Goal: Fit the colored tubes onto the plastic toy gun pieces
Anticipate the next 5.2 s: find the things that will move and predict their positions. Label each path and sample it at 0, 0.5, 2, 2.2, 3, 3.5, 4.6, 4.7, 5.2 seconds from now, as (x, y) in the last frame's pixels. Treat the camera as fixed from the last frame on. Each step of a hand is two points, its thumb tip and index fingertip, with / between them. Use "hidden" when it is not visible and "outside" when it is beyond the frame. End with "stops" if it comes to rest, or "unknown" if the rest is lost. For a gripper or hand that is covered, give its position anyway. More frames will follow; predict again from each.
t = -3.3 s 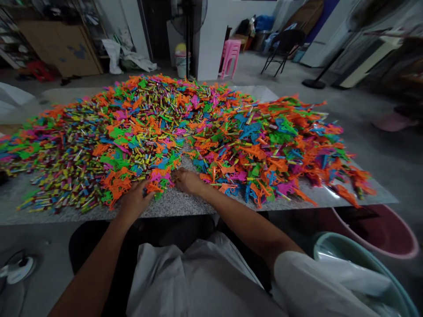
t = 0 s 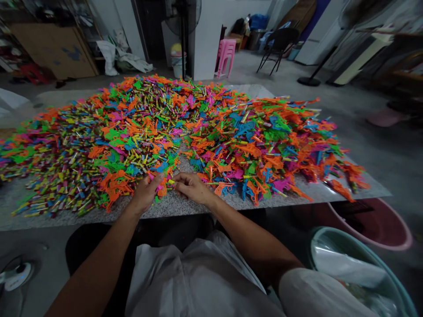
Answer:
green toy gun piece: hidden hidden (166, 200) (159, 189) (163, 184) (155, 179) (181, 164) (215, 125) (299, 119)
pale blue tube: hidden hidden hidden hidden (170, 172) (165, 174) (192, 164) (221, 135) hidden
left hand: (165, 174)/(161, 182) (159, 176)/(158, 185) (160, 178)/(162, 180) (152, 170)/(151, 170) (166, 191)/(167, 173) (155, 171)/(154, 171) (162, 173)/(160, 175) (161, 175)/(158, 173) (171, 171)/(171, 161)
right hand: (173, 184)/(171, 185) (178, 180)/(177, 183) (165, 173)/(166, 172) (163, 174)/(164, 174) (167, 174)/(167, 175) (166, 175)/(167, 175) (193, 163)/(193, 165) (216, 141)/(211, 142) (177, 169)/(177, 167)

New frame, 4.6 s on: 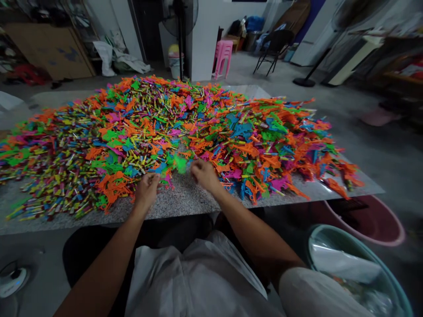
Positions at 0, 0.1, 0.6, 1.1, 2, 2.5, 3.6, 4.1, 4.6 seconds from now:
green toy gun piece: (179, 164) (213, 125) (296, 119) stops
pale blue tube: (190, 165) (219, 135) hidden hidden hidden hidden hidden hidden hidden
green toy gun piece: hidden hidden hidden (148, 163) (157, 165) (160, 167) (170, 169) (293, 99) hidden
yellow tube: hidden hidden hidden (180, 171) (166, 173) (169, 172) (178, 171) (298, 87) hidden
left hand: (161, 174)/(159, 175) (160, 176)/(157, 174) (170, 172)/(169, 162) (154, 162)/(151, 161) (152, 155)/(156, 160) (157, 159)/(159, 162) (163, 169)/(165, 172) (172, 169)/(167, 166) (156, 166)/(154, 167)
right hand: (192, 163)/(192, 165) (214, 141)/(210, 142) (175, 170)/(176, 167) (181, 175)/(181, 173) (169, 176)/(167, 174) (172, 172)/(169, 172) (177, 168)/(179, 169) (182, 161)/(180, 163) (170, 170)/(170, 170)

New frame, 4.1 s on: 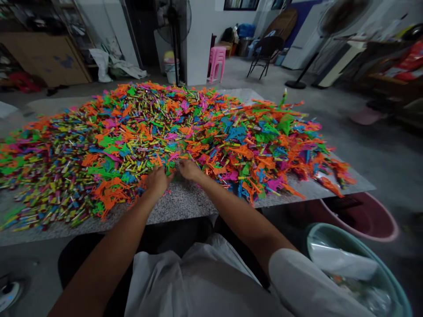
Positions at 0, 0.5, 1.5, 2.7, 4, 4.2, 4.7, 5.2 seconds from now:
green toy gun piece: hidden (153, 176) (152, 172) (227, 98) hidden hidden hidden hidden
small colored tube: hidden (168, 174) (162, 181) (225, 82) hidden hidden hidden hidden
magenta toy gun piece: hidden hidden hidden (159, 192) (146, 181) (153, 180) (156, 184) (158, 185)
pink tube: hidden hidden hidden hidden (180, 189) (172, 182) stops
left hand: (170, 173)/(165, 170) (153, 170)/(151, 172) (149, 170)/(149, 172) (137, 196)/(134, 193) (153, 178)/(153, 176) (152, 176)/(151, 176) (159, 180)/(156, 178) (160, 180)/(158, 181)
right hand: (179, 165)/(177, 167) (167, 174)/(168, 174) (161, 179)/(163, 176) (201, 134)/(199, 134) (179, 190)/(181, 191) (172, 184)/(170, 180) stops

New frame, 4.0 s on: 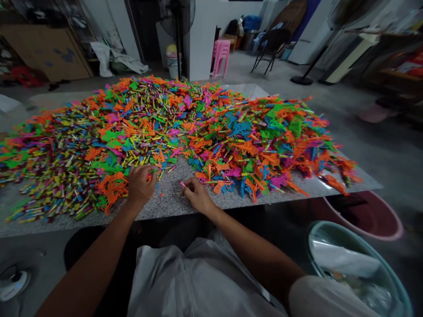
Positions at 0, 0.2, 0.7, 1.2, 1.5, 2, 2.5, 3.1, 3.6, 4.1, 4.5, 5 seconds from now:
magenta toy gun piece: (149, 176) (157, 175) (160, 178) (162, 180) (163, 182) (165, 184) (264, 101) (259, 101) hidden hidden hidden hidden
pink tube: (183, 185) (175, 177) (171, 177) (173, 177) (172, 179) (173, 183) hidden hidden hidden hidden hidden hidden
orange toy gun piece: hidden hidden hidden hidden hidden hidden hidden hidden hidden (168, 154) (159, 157) (139, 153)
yellow and dark tube: hidden hidden hidden hidden hidden hidden hidden hidden (180, 189) (182, 186) (174, 166) (182, 152)
left hand: (156, 173)/(157, 171) (155, 171)/(154, 171) (162, 174)/(159, 173) (164, 175)/(161, 175) (164, 176)/(162, 177) (167, 177)/(164, 179) (160, 183)/(158, 182) (161, 173)/(158, 166) (179, 160)/(179, 150) (165, 156)/(165, 151) (155, 158)/(156, 156) (139, 158)/(134, 155)
right hand: (182, 186)/(184, 187) (175, 179)/(174, 175) (172, 178)/(169, 174) (174, 179)/(171, 175) (173, 182)/(170, 176) (172, 186)/(171, 183) (187, 151)/(184, 149) (173, 184)/(173, 182) (182, 192)/(182, 189) (183, 190)/(183, 187) (175, 168)/(178, 166) (182, 157)/(183, 156)

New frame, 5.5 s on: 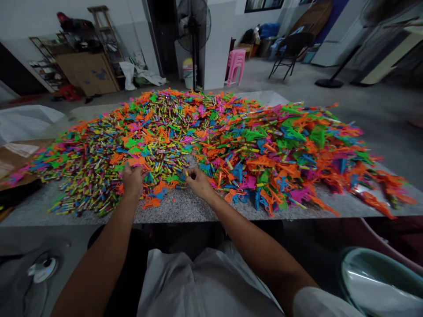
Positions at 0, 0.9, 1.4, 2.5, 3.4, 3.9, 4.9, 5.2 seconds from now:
orange toy gun piece: (137, 163) (168, 175) (171, 177) (175, 190) hidden hidden hidden hidden
yellow and dark tube: (187, 174) (182, 177) (184, 180) (186, 186) hidden hidden hidden hidden
left hand: (142, 166)/(136, 166) (174, 178)/(169, 177) (177, 179)/(171, 180) (181, 186)/(179, 186) (172, 183)/(169, 179) (192, 182)/(188, 179) (188, 181)/(186, 176) (185, 180)/(186, 178)
right hand: (187, 179)/(188, 179) (183, 178)/(187, 175) (186, 178)/(185, 177) (188, 186)/(186, 185) (179, 172)/(181, 167) (189, 175)/(190, 173) (192, 179)/(192, 177) (194, 180)/(193, 176)

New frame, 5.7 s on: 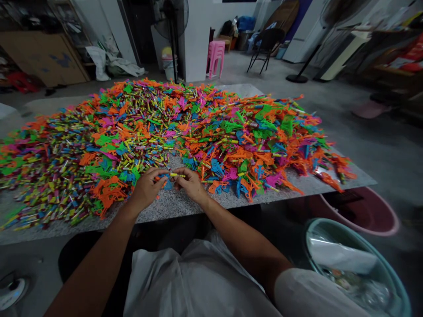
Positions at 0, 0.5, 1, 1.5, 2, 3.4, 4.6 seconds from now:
green toy gun piece: hidden hidden hidden hidden hidden (152, 164) (162, 165)
left hand: (167, 176)/(169, 174) (167, 181)/(168, 175) (153, 181)/(155, 177) (159, 159)/(163, 154) (175, 153)/(173, 145) (152, 163)/(149, 157) (162, 168)/(157, 169)
right hand: (175, 177)/(174, 173) (173, 189)/(172, 183) (189, 144)/(187, 139) (169, 175)/(171, 172) (173, 181)/(175, 179) (173, 176)/(172, 176) (169, 177)/(169, 174)

